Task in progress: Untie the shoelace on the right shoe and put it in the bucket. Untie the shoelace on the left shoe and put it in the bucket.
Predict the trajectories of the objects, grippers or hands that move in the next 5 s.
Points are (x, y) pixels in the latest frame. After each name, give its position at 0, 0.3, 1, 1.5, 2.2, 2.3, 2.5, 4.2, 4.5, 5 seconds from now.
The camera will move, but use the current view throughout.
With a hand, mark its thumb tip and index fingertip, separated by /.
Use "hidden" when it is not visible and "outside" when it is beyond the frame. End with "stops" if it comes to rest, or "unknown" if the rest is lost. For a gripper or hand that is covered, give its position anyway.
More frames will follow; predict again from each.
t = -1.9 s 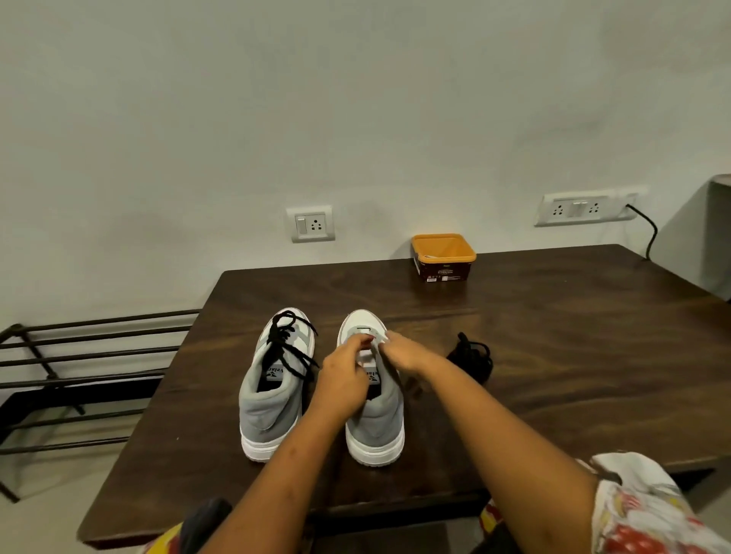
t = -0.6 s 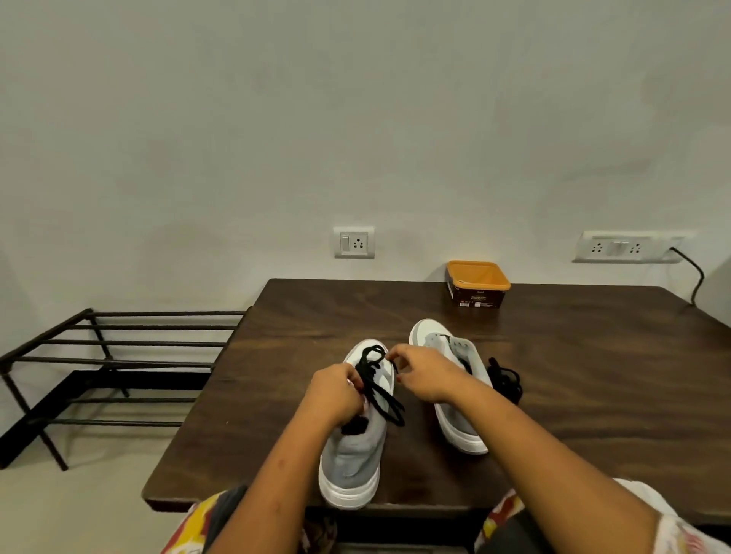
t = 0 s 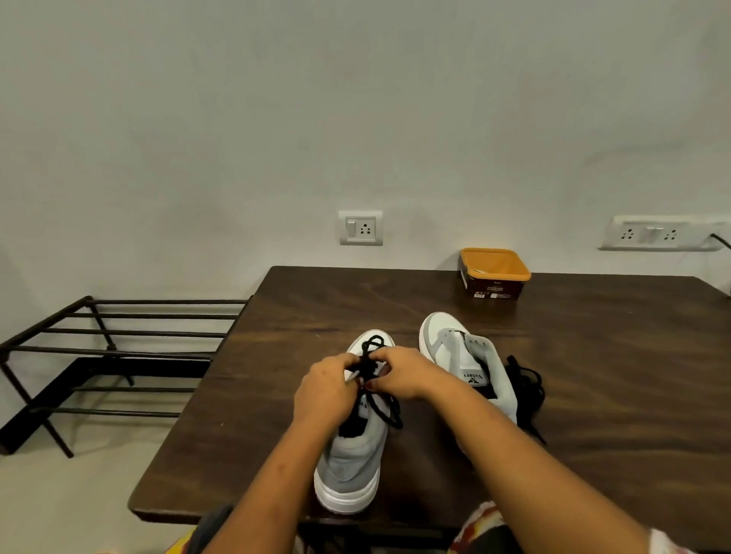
grey and white sneaker: (355, 425) (361, 413) (364, 391) (364, 391) (364, 391) (364, 391) (364, 391) (364, 391) (364, 391) (367, 396)
black shoelace: (525, 391) (525, 391) (520, 386) (296, 337) outside outside outside outside outside hidden
black shoelace: (372, 375) (374, 349) stops
left hand: (358, 373)/(362, 355) (352, 361)/(363, 345) (480, 379)/(489, 364) (332, 367)/(296, 292) outside outside outside outside (124, 448)/(130, 431) (357, 365)/(369, 348)
right hand: (365, 382)/(360, 360) (418, 328)/(408, 320) (527, 400)/(510, 393) (302, 339)/(291, 317) outside outside outside outside (122, 451)/(118, 457) (391, 362)/(367, 355)

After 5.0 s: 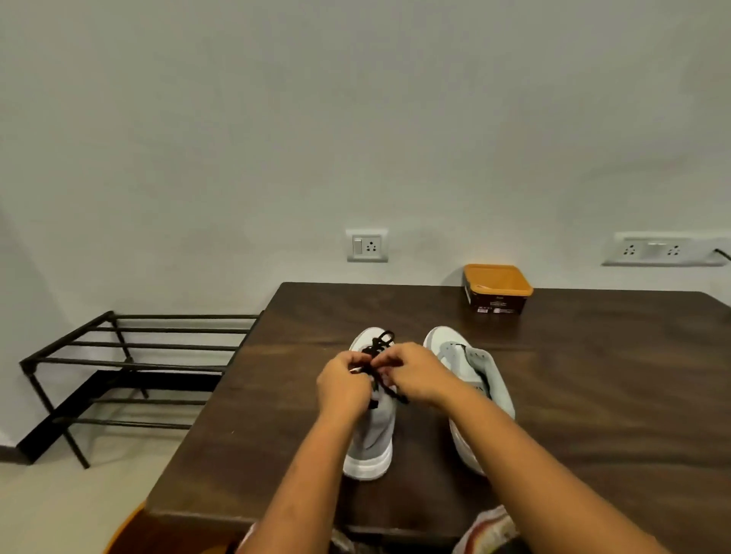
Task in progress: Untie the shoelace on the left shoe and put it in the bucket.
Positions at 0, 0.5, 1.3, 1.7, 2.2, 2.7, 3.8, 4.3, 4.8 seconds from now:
grey and white sneaker: (371, 408) (366, 412) (370, 417) (359, 422) (360, 423) (361, 422) (362, 420) (358, 419) (356, 417)
black shoelace: (378, 363) (376, 364) (380, 369) (368, 375) (372, 375) (373, 362) (376, 373) (345, 361) (315, 373)
left hand: (360, 376)/(371, 360) (361, 359)/(369, 346) (357, 358)/(366, 350) (349, 368)/(357, 357) (351, 363)/(359, 352) (351, 363)/(358, 355) (352, 367)/(363, 361) (274, 337)/(279, 331) (236, 357)/(221, 347)
right hand: (391, 373)/(370, 366) (382, 357)/(366, 342) (382, 338)/(386, 350) (369, 360)/(367, 359) (377, 351)/(372, 356) (418, 293)/(413, 290) (404, 341)/(390, 327) (363, 375)/(355, 360) (360, 373)/(349, 363)

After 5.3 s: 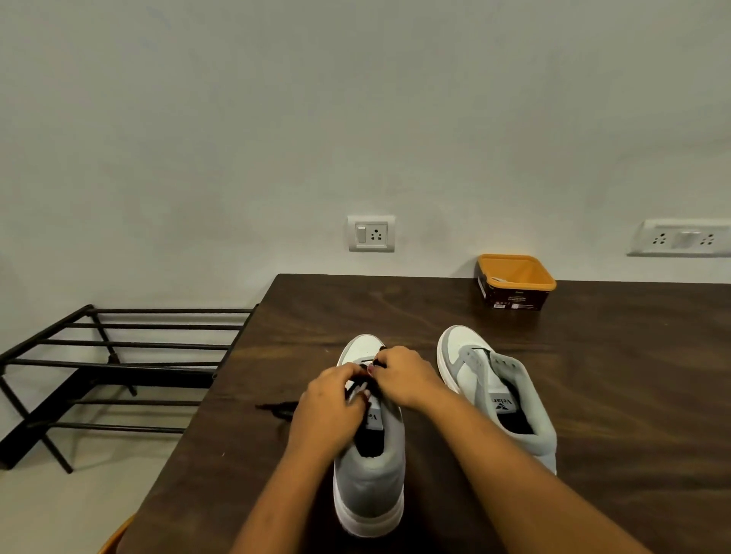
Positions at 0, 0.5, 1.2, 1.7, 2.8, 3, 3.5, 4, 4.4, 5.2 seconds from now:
black shoelace: (361, 379) (365, 375) (365, 373) (367, 371) (373, 379) (382, 378) (386, 380) (375, 381) (361, 376) (360, 374)
left hand: (364, 385)/(368, 368) (350, 373)/(359, 368) (249, 348)/(252, 340) (275, 388)/(217, 382) (356, 373)/(362, 363) (355, 374)/(361, 366) (357, 372)/(366, 364) (358, 372)/(360, 368) (344, 373)/(356, 376) (350, 366)/(358, 368)
right hand: (368, 365)/(372, 380) (355, 363)/(372, 382) (417, 348)/(427, 343) (481, 280)/(483, 267) (403, 399)/(366, 358) (442, 354)/(431, 345) (408, 317)/(402, 332) (387, 359)/(364, 349) (371, 382)/(369, 378) (373, 378)/(364, 370)

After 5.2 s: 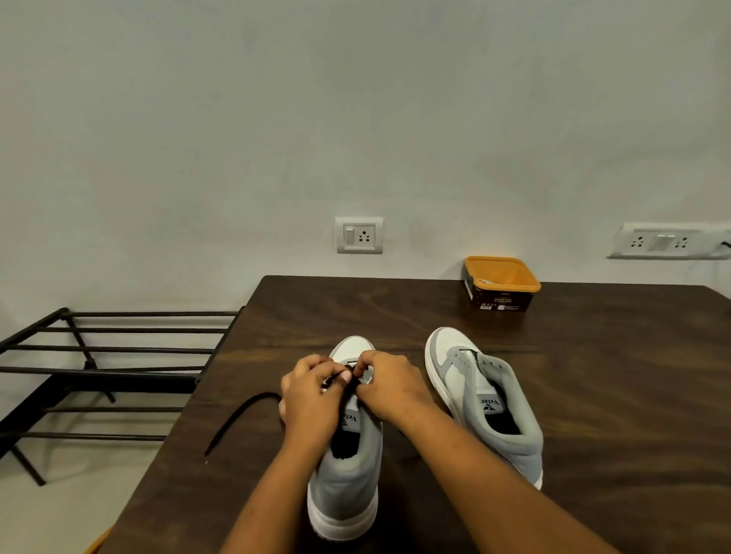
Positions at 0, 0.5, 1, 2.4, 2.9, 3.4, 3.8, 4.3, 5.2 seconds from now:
black shoelace: (348, 377) (344, 378) (330, 374) (305, 383) (348, 373) (321, 395) (340, 382) (338, 378) (349, 368)
left hand: (339, 368)/(347, 371) (347, 381)/(339, 382) (260, 336)/(261, 336) (202, 348)/(210, 348) (344, 396)/(343, 383) (248, 329)/(257, 332) (329, 385)/(327, 359) (330, 369)/(332, 363) (330, 373)/(333, 371)
right hand: (362, 380)/(353, 372) (358, 380)/(352, 372) (360, 382)/(352, 372) (362, 379)/(364, 373) (354, 378)/(362, 372) (359, 375)/(361, 370) (357, 375)/(343, 363) (350, 370)/(340, 361) (383, 362)/(364, 364)

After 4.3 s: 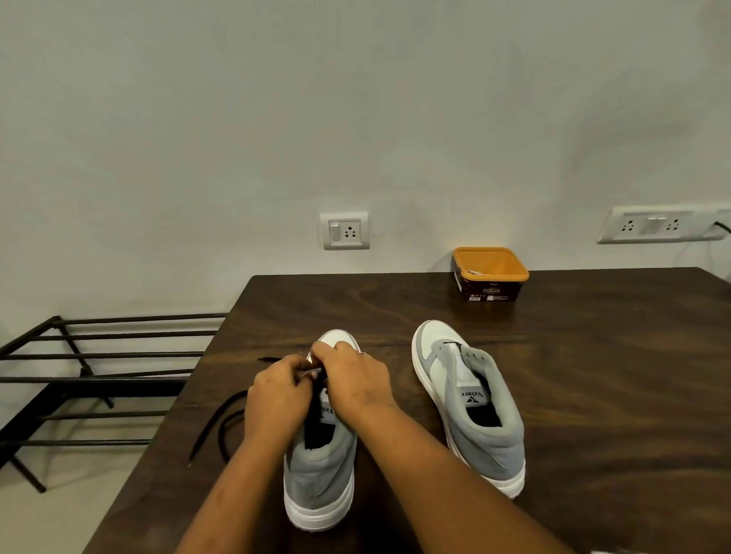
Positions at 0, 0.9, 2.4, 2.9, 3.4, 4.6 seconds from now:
black shoelace: (316, 376) (329, 366) (321, 370) (335, 367) (326, 370) (325, 372)
left hand: (308, 367)/(311, 362) (308, 371)/(310, 369) (299, 369)/(310, 361) (304, 367)/(324, 354) (317, 363)/(321, 350) (325, 360)/(328, 352)
right hand: (328, 367)/(318, 359) (363, 358)/(344, 361) (333, 343)/(327, 347) (368, 305)/(360, 308) (324, 377)/(330, 371) (338, 365)/(344, 361)

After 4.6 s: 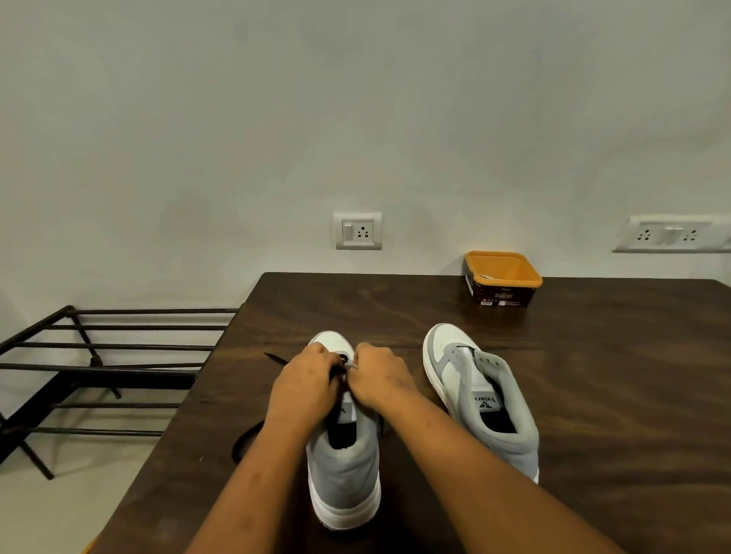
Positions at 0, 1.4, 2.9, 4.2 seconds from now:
black shoelace: (339, 371) (350, 373) (306, 380) (341, 365)
left hand: (340, 360)/(342, 352) (339, 359)/(344, 359) (281, 350)/(278, 344) (324, 363)/(324, 366)
right hand: (352, 365)/(358, 361) (352, 360)/(357, 370) (358, 359)/(361, 364) (361, 355)/(342, 331)

